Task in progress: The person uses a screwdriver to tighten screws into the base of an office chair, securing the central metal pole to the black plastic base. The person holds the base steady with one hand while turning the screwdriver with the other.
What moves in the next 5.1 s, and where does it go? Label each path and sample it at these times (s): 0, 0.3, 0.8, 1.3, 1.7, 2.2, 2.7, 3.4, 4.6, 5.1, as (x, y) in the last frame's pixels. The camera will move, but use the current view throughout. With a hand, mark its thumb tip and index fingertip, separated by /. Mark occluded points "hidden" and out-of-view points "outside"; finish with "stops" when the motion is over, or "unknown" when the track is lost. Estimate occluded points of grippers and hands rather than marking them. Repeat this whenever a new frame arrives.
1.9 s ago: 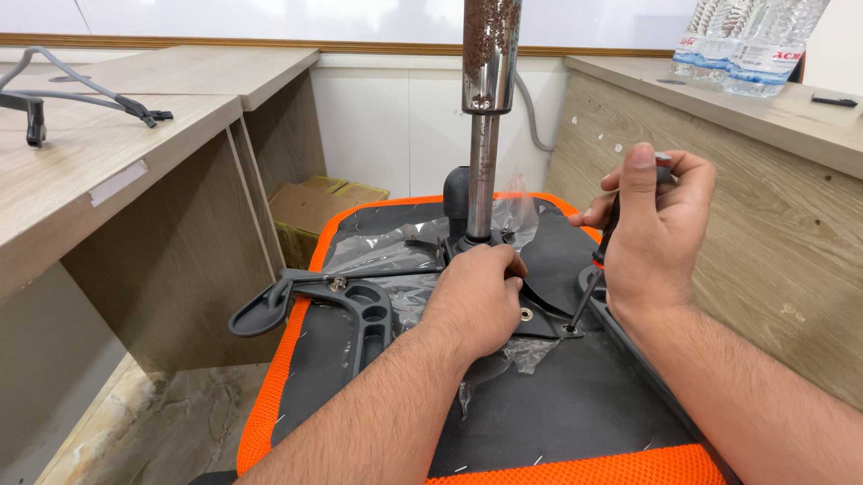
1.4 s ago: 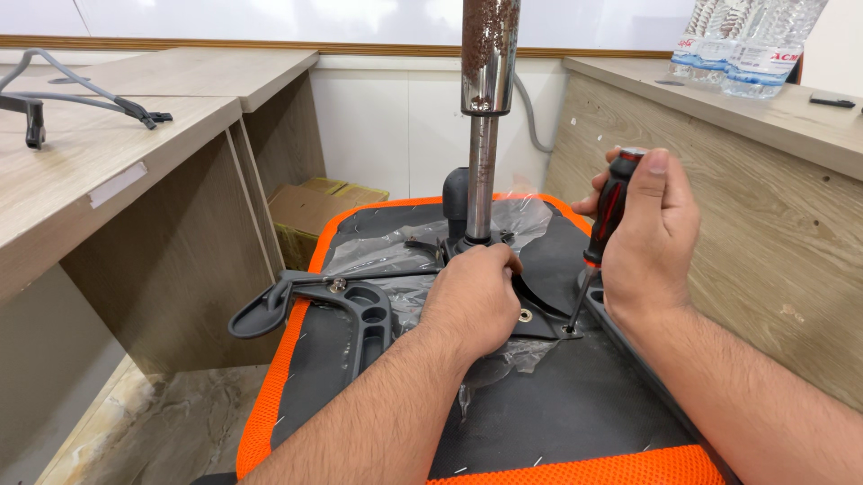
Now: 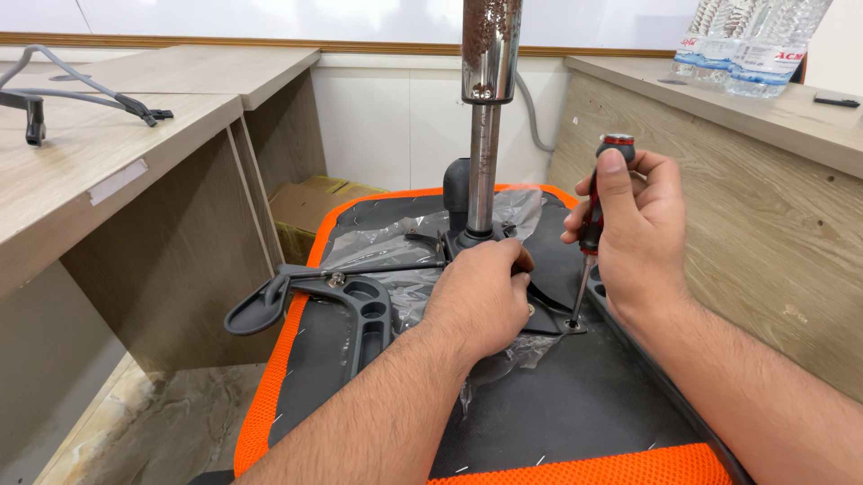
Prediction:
black and red screwdriver: (593, 229) (592, 231) (599, 237) (630, 227) (579, 227) (544, 255) (560, 247) (554, 258) (518, 333) (533, 312)
left hand: (521, 278)/(523, 271) (521, 281)/(524, 269) (492, 251)/(488, 237) (483, 254)/(482, 238) (471, 246)/(471, 240) (440, 219)/(432, 221) (439, 229)/(432, 219) (469, 256)/(455, 263) (469, 266)/(455, 282) (466, 267)/(453, 279)
right hand: (615, 156)/(610, 165) (634, 159)/(592, 173) (623, 159)/(607, 177) (676, 141)/(634, 186) (590, 177)/(610, 197) (553, 231)/(560, 234) (591, 214)/(595, 219) (549, 238)/(555, 234) (493, 359)/(492, 346) (506, 333)/(497, 323)

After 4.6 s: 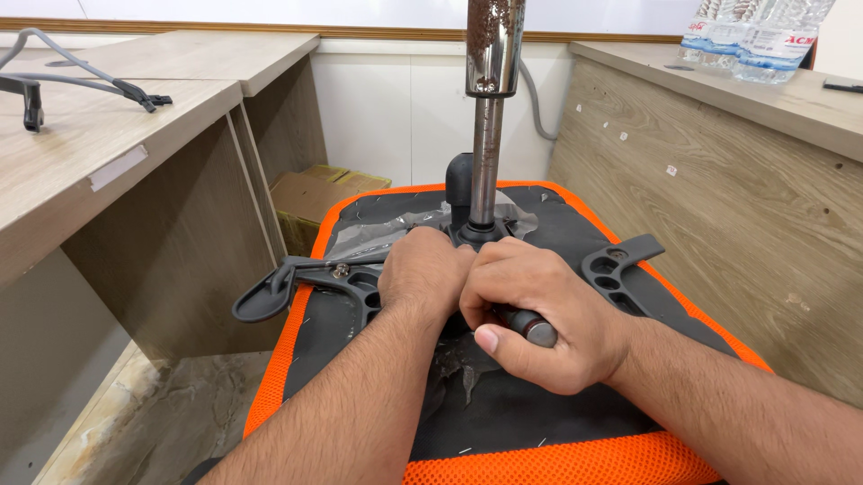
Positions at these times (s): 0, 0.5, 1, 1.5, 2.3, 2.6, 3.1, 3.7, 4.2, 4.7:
black and red screwdriver: (515, 318) (530, 297) (522, 298) (538, 288) (559, 261) (551, 269) (587, 211) (577, 189) (533, 226) (527, 231)
left hand: (468, 253)/(454, 270) (465, 254)/(452, 267) (465, 257)/(451, 275) (463, 257)/(452, 269) (462, 249)/(451, 263) (463, 250)/(456, 263) (446, 227)/(449, 233) (460, 239)/(452, 233) (456, 242)/(460, 232) (465, 228)/(457, 230)
right hand: (490, 344)/(489, 331) (504, 317)/(494, 309) (499, 326)/(493, 309) (524, 311)/(506, 301) (537, 269)/(504, 270) (515, 265)/(496, 269) (652, 164)/(621, 194) (607, 182)/(600, 189) (542, 221)/(534, 216) (529, 251)/(525, 230)

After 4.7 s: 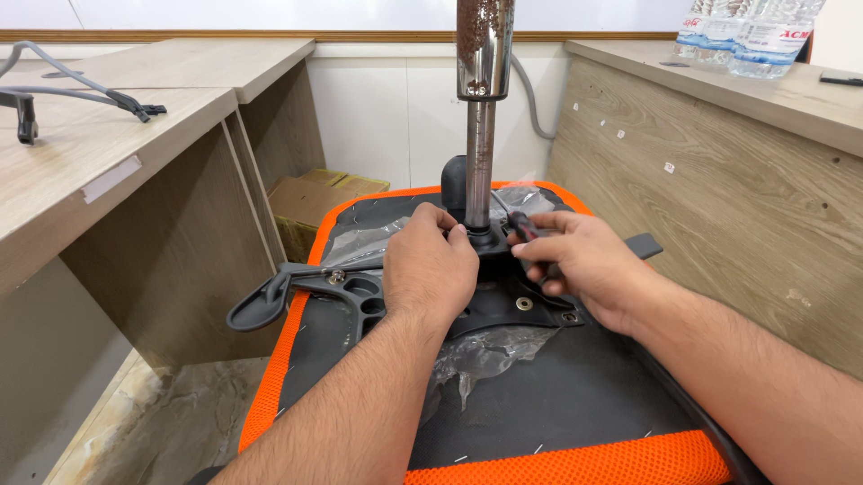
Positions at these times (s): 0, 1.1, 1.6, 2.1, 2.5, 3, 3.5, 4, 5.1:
black and red screwdriver: (523, 230) (562, 192) (585, 195) (559, 207) (553, 220) (580, 227) (582, 224) (576, 250) (617, 228)
left hand: (459, 229)/(452, 231) (467, 232)/(461, 237) (496, 229)/(482, 243) (490, 230)/(496, 231) (533, 253)/(524, 242) (525, 259)/(508, 252) (515, 268)/(508, 259) (518, 262)/(507, 267) (501, 251)/(497, 259)
right hand: (525, 250)/(521, 229) (553, 214)/(572, 188) (612, 145)/(633, 132) (561, 172)/(580, 157) (536, 212)/(544, 198) (638, 168)/(600, 195) (654, 146)/(612, 191) (631, 182)/(595, 227) (708, 165)/(680, 187)

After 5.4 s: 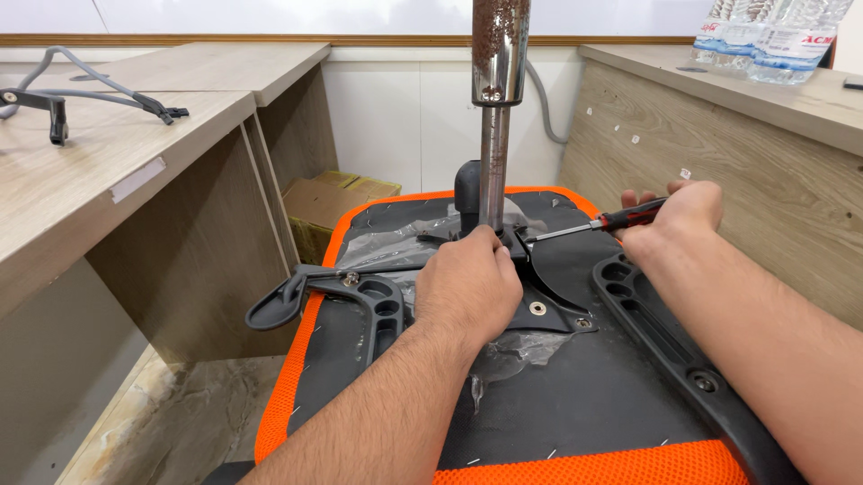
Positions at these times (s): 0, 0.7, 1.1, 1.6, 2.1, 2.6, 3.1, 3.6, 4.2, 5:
black and red screwdriver: (614, 221) (675, 200) (689, 185) (673, 176) (661, 176) (656, 178) (655, 180) (667, 178) (655, 174) (672, 177)
left hand: (503, 252)/(493, 253) (515, 251)/(508, 253) (522, 260)/(518, 263) (517, 266)/(514, 265) (514, 269)/(513, 267) (516, 270)/(513, 268) (515, 270)/(514, 270) stops
right hand: (679, 191)/(668, 196) (723, 140)/(734, 130) (794, 92)/(730, 118) (732, 88)/(693, 112) (694, 90)/(676, 114) (678, 69)/(668, 113) (662, 91)/(667, 128) (712, 79)/(689, 108) (708, 60)/(667, 97) (749, 63)/(707, 115)

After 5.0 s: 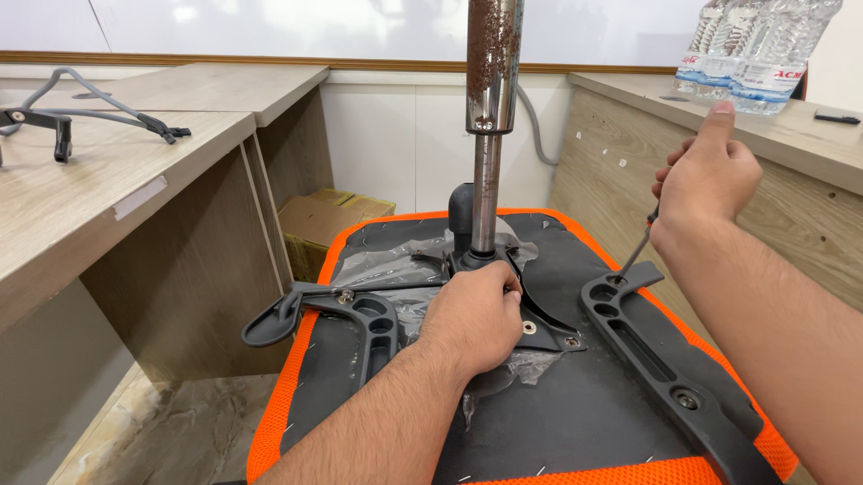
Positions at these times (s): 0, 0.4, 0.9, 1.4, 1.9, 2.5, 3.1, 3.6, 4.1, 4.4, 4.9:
black and red screwdriver: (658, 207) (645, 213) (614, 204) (583, 196) (638, 207) (622, 205) (650, 210) (666, 214) (649, 210) (656, 211) (659, 209)
left hand: (513, 297)/(512, 297) (512, 299)/(511, 300) (513, 298)/(512, 300) (512, 298)/(511, 298) (512, 299)/(510, 301) (507, 297)/(509, 296) (504, 295)/(504, 293) (506, 296)/(505, 296) (505, 298)/(506, 299) (505, 295)/(503, 296) (468, 255)/(471, 253)
right hand: (726, 105)/(689, 151) (651, 128)/(652, 158) (608, 133)/(585, 175) (555, 141)/(551, 178) (662, 125)/(645, 152) (655, 114)/(619, 157) (680, 120)/(663, 160) (685, 133)/(675, 165) (674, 122)/(647, 164) (688, 119)/(660, 161) (715, 107)/(670, 158)

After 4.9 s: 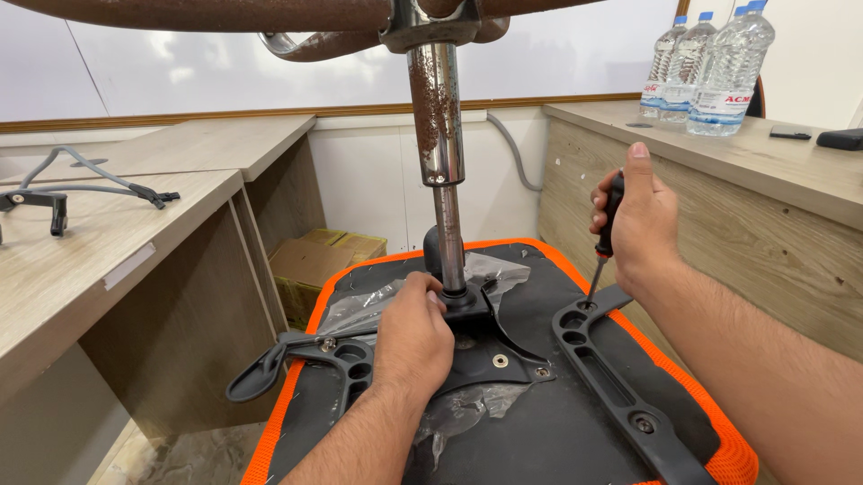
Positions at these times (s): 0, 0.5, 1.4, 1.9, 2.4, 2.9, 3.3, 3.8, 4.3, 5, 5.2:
black and red screwdriver: (607, 237) (594, 242) (590, 245) (590, 248) (587, 243) (577, 243) (578, 243) (575, 243) (570, 242) (599, 232) (593, 232)
left hand: (432, 293)/(437, 289) (442, 309)/(421, 299) (447, 325)/(425, 307) (448, 320)/(423, 306) (450, 320)/(427, 310) (448, 321)/(425, 308) (448, 319)/(424, 307) (444, 250)/(407, 250) (464, 267)/(444, 277) stops
right hand: (641, 144)/(611, 189) (615, 150)/(590, 197) (613, 157)/(589, 203) (612, 161)/(587, 207) (605, 155)/(583, 203) (582, 164)/(567, 207) (583, 166)/(569, 205) (583, 162)/(567, 203) (571, 162)/(560, 204) (633, 150)/(604, 183) (612, 155)/(592, 190)

